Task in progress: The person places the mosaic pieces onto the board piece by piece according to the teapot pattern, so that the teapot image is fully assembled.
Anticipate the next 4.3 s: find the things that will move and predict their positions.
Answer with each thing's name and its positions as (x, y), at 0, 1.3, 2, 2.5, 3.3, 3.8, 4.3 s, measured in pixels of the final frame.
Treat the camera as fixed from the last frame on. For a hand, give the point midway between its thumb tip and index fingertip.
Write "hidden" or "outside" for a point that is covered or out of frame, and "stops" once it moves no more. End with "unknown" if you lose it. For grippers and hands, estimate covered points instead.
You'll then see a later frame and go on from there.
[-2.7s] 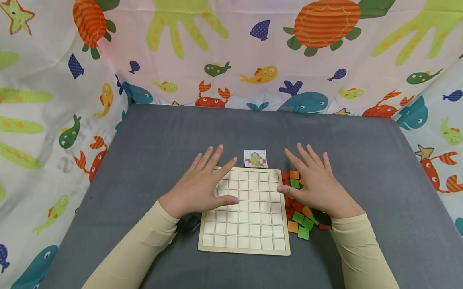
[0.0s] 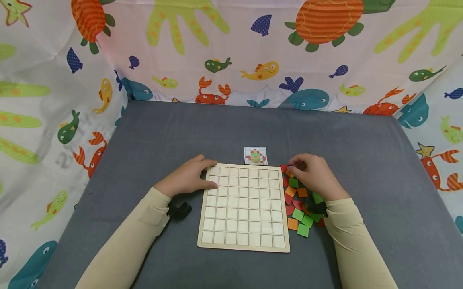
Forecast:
right hand: (289, 167) (245, 173) (246, 176) (254, 174) (285, 171) (291, 172) (292, 172)

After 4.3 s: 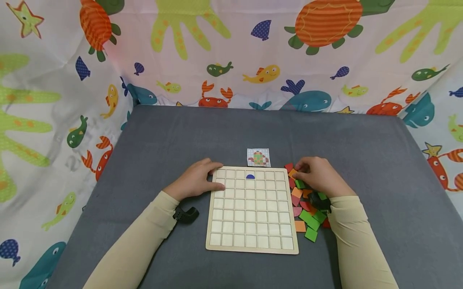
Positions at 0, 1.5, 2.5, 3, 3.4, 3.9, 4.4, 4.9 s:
orange square tile: (292, 173) (250, 181) stops
right hand: (294, 174) (251, 181) (251, 184) (259, 178) (279, 168) (289, 167) stops

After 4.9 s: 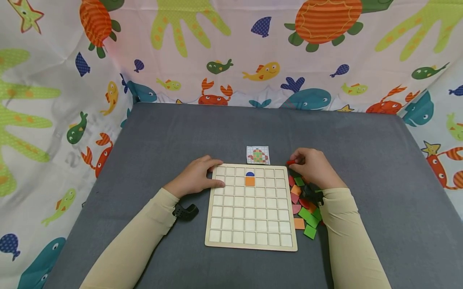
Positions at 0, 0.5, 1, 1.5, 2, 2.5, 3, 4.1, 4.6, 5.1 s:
red quarter-circle tile: (291, 162) (286, 161) (268, 170) (261, 176) (258, 182) stops
red quarter-circle tile: (322, 167) (322, 167) (322, 167) (322, 167) (322, 167) (322, 167) (322, 167) (322, 167) (322, 166) (307, 159)
right hand: (291, 164) (285, 162) (268, 170) (260, 178) (258, 181) (259, 181) (265, 176) (322, 161) (321, 166) (306, 162)

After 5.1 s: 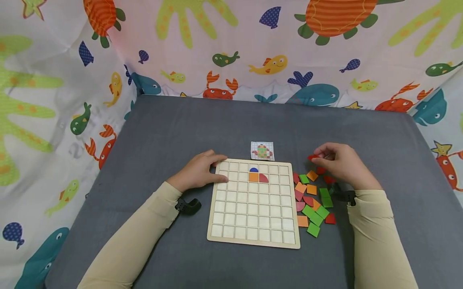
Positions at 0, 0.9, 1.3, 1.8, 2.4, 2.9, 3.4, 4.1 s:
red quarter-circle tile: (313, 157) (249, 170) (243, 175) stops
right hand: (312, 159) (251, 170) (245, 175) (244, 177) (245, 176) (255, 175) (277, 175) (298, 177)

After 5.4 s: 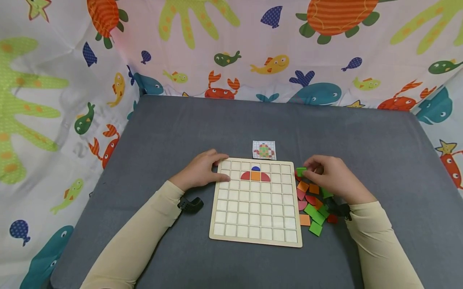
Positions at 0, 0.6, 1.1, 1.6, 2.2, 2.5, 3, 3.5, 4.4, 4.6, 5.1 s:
green square tile: (301, 172) (274, 182) (267, 186) stops
green square tile: (326, 193) (326, 193) (326, 193) (326, 193) (326, 193) (326, 193) (326, 193) (326, 193) (327, 191) (328, 191) (319, 181)
right hand: (303, 173) (279, 182) (271, 185) (269, 187) (270, 189) (276, 184) (294, 181) (317, 183) (323, 190) (324, 192) (318, 182)

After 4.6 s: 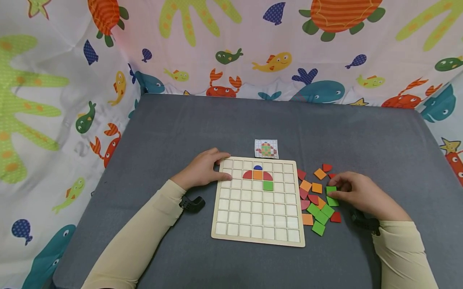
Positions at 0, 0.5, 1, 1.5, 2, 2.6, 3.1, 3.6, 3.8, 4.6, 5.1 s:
green square tile: (331, 190) (322, 180) (289, 178) (268, 180) (259, 184) stops
right hand: (327, 191) (321, 181) (290, 178) (270, 179) (262, 184) (260, 183) (263, 185) (279, 184) (288, 184) (321, 192) (329, 201)

